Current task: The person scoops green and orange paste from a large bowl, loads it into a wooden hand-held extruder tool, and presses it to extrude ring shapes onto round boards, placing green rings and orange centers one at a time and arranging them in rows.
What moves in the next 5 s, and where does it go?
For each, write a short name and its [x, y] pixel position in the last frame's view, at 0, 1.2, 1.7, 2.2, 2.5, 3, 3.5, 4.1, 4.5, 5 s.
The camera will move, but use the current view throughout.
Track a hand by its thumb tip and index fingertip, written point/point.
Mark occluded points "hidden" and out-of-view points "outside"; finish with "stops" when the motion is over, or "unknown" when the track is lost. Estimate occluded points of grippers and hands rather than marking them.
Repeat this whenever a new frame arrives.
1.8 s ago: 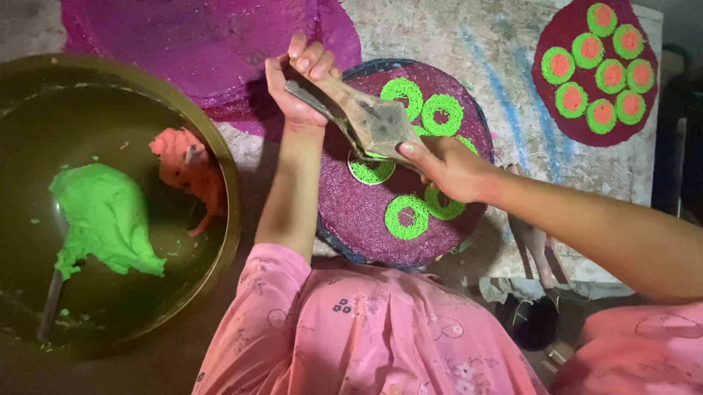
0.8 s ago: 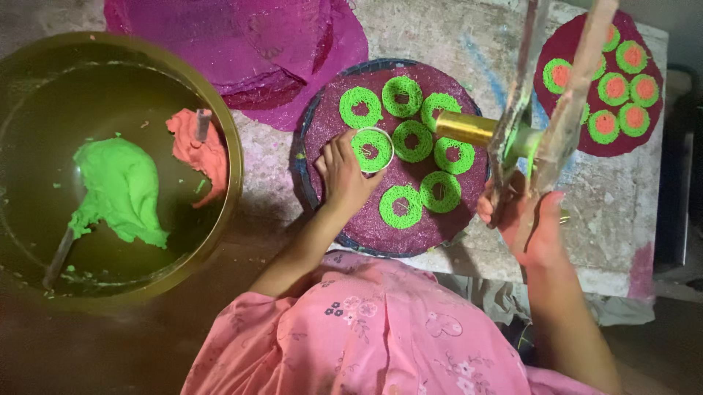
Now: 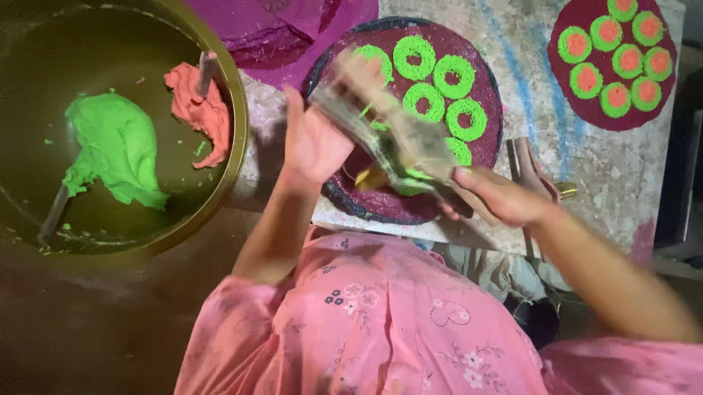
dark wooden press for green paste: [404, 151] [363, 126] [484, 120] [542, 148] [541, 153] [376, 207] [281, 294] [49, 252] [20, 181] [50, 172]
thin white ring mould: hidden [366, 161] [365, 158] [335, 117] [330, 102] stops
flat spatula for green paste: [54, 214] [54, 214] [54, 214] [54, 214] [54, 214] [54, 214] [54, 214] [97, 189] [121, 176] [146, 161]
lump of green paste: [113, 146] [113, 146] [113, 146] [113, 146] [113, 146] [113, 146] [113, 146] [113, 146] [113, 146] [127, 148]
left hand: [289, 97]/[353, 74] [268, 62]/[287, 81] [376, 178]/[341, 115] [350, 145]/[312, 82] [345, 128]/[312, 57] [370, 199]/[366, 181] [270, 277]/[287, 251] [109, 260]/[141, 222] [75, 188]/[55, 177] [92, 168]/[28, 163]
right hand: [457, 169]/[439, 199] [397, 145]/[406, 153] [530, 152]/[486, 167] [570, 188]/[502, 191] [567, 198]/[502, 196] [416, 252]/[428, 208] [340, 280]/[329, 256] [32, 97]/outside [137, 186]/[150, 177] [196, 144]/[186, 142]

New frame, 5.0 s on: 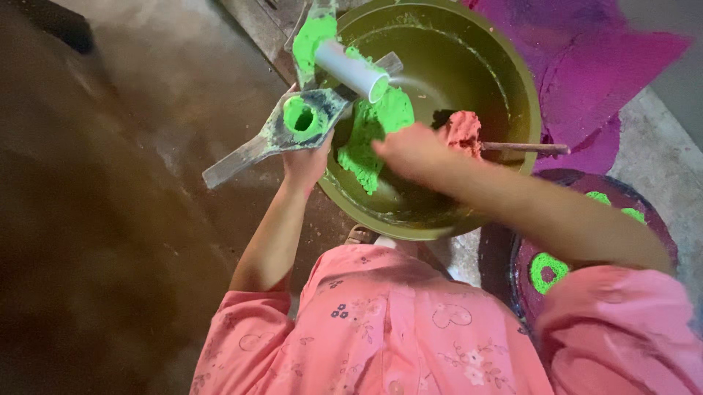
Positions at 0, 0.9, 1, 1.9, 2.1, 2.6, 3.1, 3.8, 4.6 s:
dark wooden press for green paste: [308, 105] [372, 139] [378, 136] [363, 133] [357, 117] [353, 130] [363, 128] [326, 79] [265, 25]
flat spatula for green paste: [379, 148] [451, 144] [416, 147] [459, 133] [440, 123] [417, 151] [396, 153] [412, 141] [394, 109]
lump of green paste: [371, 129] [415, 143] [402, 126] [404, 136] [400, 135] [397, 130] [398, 131] [386, 118] [373, 123]
left hand: [330, 121]/[305, 91] [382, 145]/[381, 99] [392, 146]/[398, 107] [379, 133]/[376, 90] [389, 138]/[385, 94] [378, 139]/[381, 94] [383, 137]/[385, 106] [354, 91]/[339, 60] [297, 26]/outside
right hand: [395, 153]/[385, 145] [459, 152]/[463, 146] [440, 173]/[441, 153] [518, 155]/[504, 132] [481, 146]/[477, 127] [442, 175]/[443, 146] [426, 156]/[422, 140] [425, 150]/[409, 118] [403, 121]/[383, 104]

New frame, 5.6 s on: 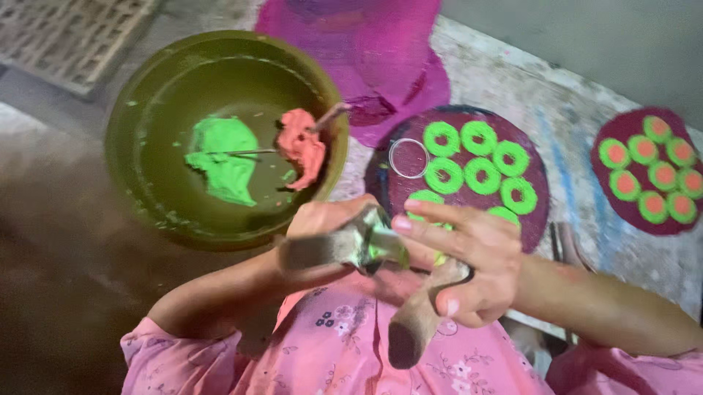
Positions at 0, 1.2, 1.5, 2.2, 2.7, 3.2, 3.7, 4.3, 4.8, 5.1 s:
dark wooden press for green paste: [395, 252] [562, 245] [545, 220] [463, 185] [432, 180] [450, 169] [432, 184] [634, 201] [584, 195] [577, 201]
thin white ring mould: [409, 158] [409, 158] [409, 158] [409, 158] [409, 158] [409, 158] [409, 158] [398, 202] [323, 209] [321, 211]
maroon mesh mat with green rings: [467, 184] [434, 186] [442, 194] [466, 189] stops
round dark-rimmed board: [464, 184] [432, 188] [439, 195] [464, 190] stops
left hand: [379, 249]/[375, 223] [372, 161]/[378, 142] [366, 206]/[351, 176] [377, 137]/[393, 107] [352, 126]/[367, 118] [368, 112]/[385, 108] [352, 128]/[369, 126] [393, 228]/[384, 171] [330, 226]/[299, 189] [326, 231]/[300, 190]
right hand: [443, 274]/[436, 283] [526, 328]/[487, 254] [529, 308]/[492, 246] [505, 215]/[475, 244] [468, 205]/[455, 242] [475, 196]/[477, 231] [461, 209]/[461, 251] [607, 238]/[604, 248] [554, 217]/[594, 216] [548, 235]/[584, 219]

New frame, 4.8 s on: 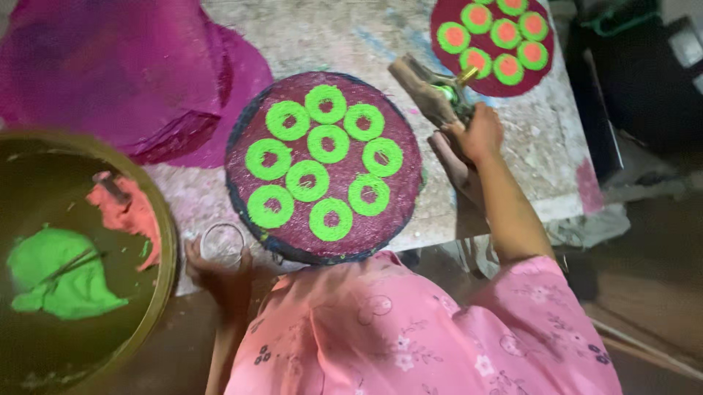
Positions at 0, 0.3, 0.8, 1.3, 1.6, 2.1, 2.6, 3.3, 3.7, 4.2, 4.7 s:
pinkish wooden press for orange paste: [456, 165] [456, 165] [475, 187] [463, 172] [465, 134] [408, 130] [459, 149] [290, 197] [261, 177] [258, 182] [297, 155]
maroon mesh mat with green rings: [324, 165] [324, 165] [324, 165] [277, 159] [276, 160] [275, 159] [307, 155] [254, 189] stops
left hand: [249, 250]/[190, 239] [250, 255]/[195, 237] [241, 242]/[212, 225] [217, 172]/[191, 151] [265, 234]/[247, 217] [339, 176]/[335, 161] [380, 175]/[381, 160] [224, 126]/[247, 98] [189, 130]/[210, 146] [190, 124]/[209, 141] [233, 95]/[249, 115]
right hand: [440, 122]/[471, 103] [443, 142]/[465, 110] [497, 226]/[514, 205] [510, 208]/[523, 195] [463, 184]/[469, 170] [362, 163]/[383, 146] [398, 167]/[426, 139] [363, 170]/[354, 201] [319, 165]/[325, 170] [322, 161]/[339, 187] [351, 144]/[357, 147]

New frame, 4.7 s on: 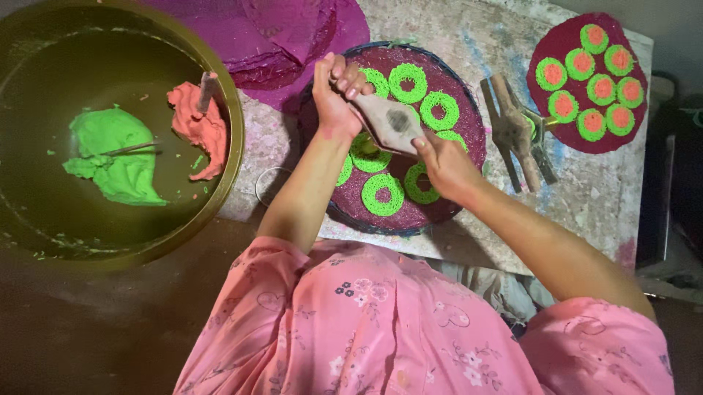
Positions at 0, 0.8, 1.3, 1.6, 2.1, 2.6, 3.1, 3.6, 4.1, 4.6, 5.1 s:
pinkish wooden press for orange paste: [392, 124] [266, 265] [190, 297] [118, 207] [121, 179] [119, 173] [98, 181] [73, 214] [86, 225] [97, 227] [72, 229]
flat spatula for green paste: [130, 148] [130, 148] [130, 148] [130, 148] [130, 148] [130, 148] [130, 148] [130, 148] [93, 157] outside outside
flat spatula for orange paste: [205, 93] [205, 93] [205, 93] [205, 93] [205, 93] [205, 93] [205, 93] [205, 93] [205, 93] [194, 108] [182, 121]
left hand: [328, 50]/[335, 75] [281, 274]/[301, 259] [136, 325]/[151, 294] [139, 258]/[173, 242] [150, 186]/[142, 184] [156, 182]/[139, 174] [136, 178]/[128, 181] [103, 198]/[79, 199] [117, 206]/[103, 205] [127, 211]/[120, 210] [110, 216]/[105, 207]
right hand: [419, 138]/[419, 144] [338, 261]/[332, 175] [283, 284]/[286, 255] [211, 89]/[169, 89] [179, 83]/[159, 68] [142, 133]/[104, 115] [144, 143]/[108, 129] [213, 80]/[184, 70] [176, 146]/[149, 136] [77, 136]/outside [280, 109]/[277, 102]

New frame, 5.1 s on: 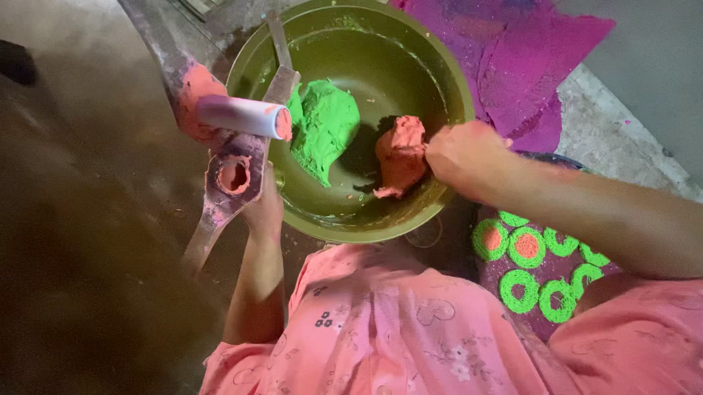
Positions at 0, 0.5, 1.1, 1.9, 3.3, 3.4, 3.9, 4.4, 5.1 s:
pinkish wooden press for orange paste: [233, 159] [302, 194] [302, 181] [345, 165] [311, 141] [326, 146] [323, 142] [305, 117] [247, 76]
flat spatula for orange paste: [426, 148] [402, 158] [424, 205] [419, 189] [420, 164] [401, 180] [375, 172] [278, 79] [392, 164]
lump of orange paste: [401, 156] [398, 153] [401, 165] [367, 172] [402, 171] [343, 147] [335, 146] [409, 136] [398, 154]
left hand: [263, 164]/[266, 156] [327, 204]/[322, 194] [325, 189]/[315, 173] [367, 182]/[365, 164] [334, 146]/[320, 132] [352, 159]/[344, 125] [343, 157]/[336, 118] [319, 118]/[302, 93] [275, 83]/[256, 66]
right hand: [454, 162]/[452, 154] [420, 172]/[424, 170] [462, 203]/[425, 198] [408, 183]/[396, 167] [429, 160]/[428, 138] [398, 163]/[388, 144] [392, 170]/[386, 151] [368, 161]/[337, 115] [416, 174]/[392, 148]

